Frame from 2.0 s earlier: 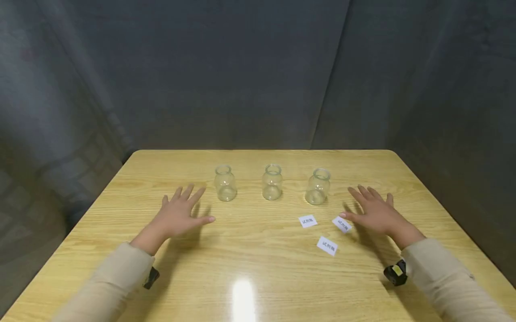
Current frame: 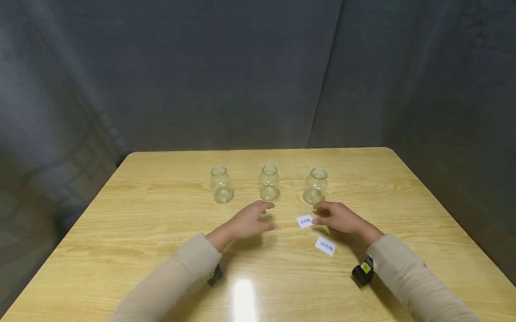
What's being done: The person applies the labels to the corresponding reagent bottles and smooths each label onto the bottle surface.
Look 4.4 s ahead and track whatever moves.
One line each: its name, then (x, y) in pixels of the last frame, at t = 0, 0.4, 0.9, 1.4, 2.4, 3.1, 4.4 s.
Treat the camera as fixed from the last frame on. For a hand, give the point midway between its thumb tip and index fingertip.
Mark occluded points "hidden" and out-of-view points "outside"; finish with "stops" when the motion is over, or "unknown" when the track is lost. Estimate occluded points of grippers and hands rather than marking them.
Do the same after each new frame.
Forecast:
white printed label: (306, 221) (306, 221) (306, 221) (305, 222) (304, 223) (304, 213) (301, 210)
left hand: (279, 216) (288, 217) (296, 220) (300, 220) (301, 224) (301, 215) (295, 209)
right hand: (317, 215) (316, 218) (314, 221) (312, 221) (311, 222) (308, 211) (306, 206)

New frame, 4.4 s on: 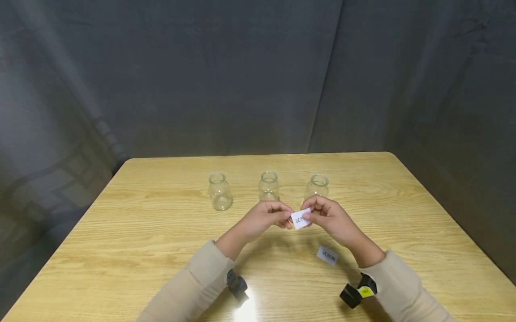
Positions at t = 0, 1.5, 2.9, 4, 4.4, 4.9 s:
white printed label: (302, 218) (294, 217) (298, 229) (301, 230) (306, 226) (303, 223)
glossy white label backing paper: hidden (290, 217) (288, 228) (286, 230) (283, 239) (285, 262)
left hand: (296, 217) (292, 218) (288, 226) (285, 226) (282, 235) (289, 230)
right hand: (307, 214) (300, 219) (300, 228) (308, 229) (311, 226) (309, 224)

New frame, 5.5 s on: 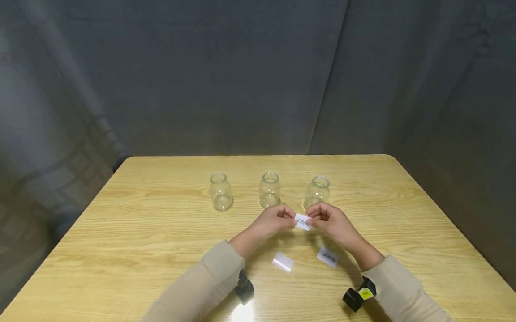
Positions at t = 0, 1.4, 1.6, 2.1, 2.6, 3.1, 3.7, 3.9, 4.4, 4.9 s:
white printed label: (303, 222) (320, 208) stops
left hand: (299, 223) (318, 210) (318, 209) (318, 209) (319, 209) (318, 207) (316, 204) (315, 198) stops
right hand: (311, 220) (331, 207) (331, 206) (331, 203) stops

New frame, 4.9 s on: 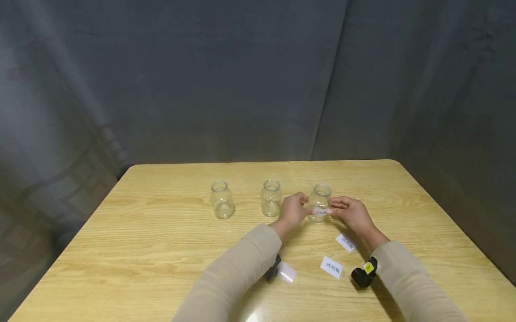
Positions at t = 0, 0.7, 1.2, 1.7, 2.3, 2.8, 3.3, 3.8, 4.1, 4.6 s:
white printed label: (346, 242) (346, 242) (346, 242) (346, 242) (346, 242) (343, 241) (337, 239) (327, 228) (323, 219) (320, 213)
left hand: (317, 207) (313, 212) (317, 225) (326, 236) (327, 241) (331, 238) (334, 235) (326, 222) (321, 213) (316, 209)
right hand: (332, 207) (345, 212) (351, 230) (356, 239) (355, 247) (352, 247) (346, 236) (336, 225) (328, 218) (323, 209)

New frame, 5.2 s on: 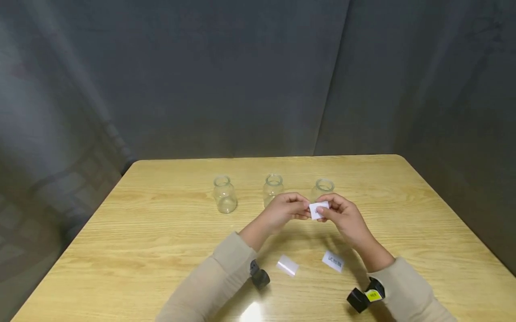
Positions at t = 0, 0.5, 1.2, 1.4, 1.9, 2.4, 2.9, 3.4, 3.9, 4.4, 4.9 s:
white printed label: (319, 210) (316, 212) (312, 213) (309, 209) (309, 216) (311, 222) (313, 224) (308, 228) (304, 230) (302, 230) (305, 227)
glossy white label backing paper: hidden hidden hidden hidden hidden (304, 223) (302, 223) (297, 226) (293, 227) (289, 229) (286, 234)
left hand: (313, 207) (310, 211) (306, 212) (303, 211) (311, 218) (305, 219) (301, 222) (298, 225) (295, 224) (290, 227) (286, 232)
right hand: (322, 206) (318, 209) (321, 206) (326, 206) (310, 218) (311, 220) (314, 223) (313, 230) (312, 228) (310, 232) (310, 226)

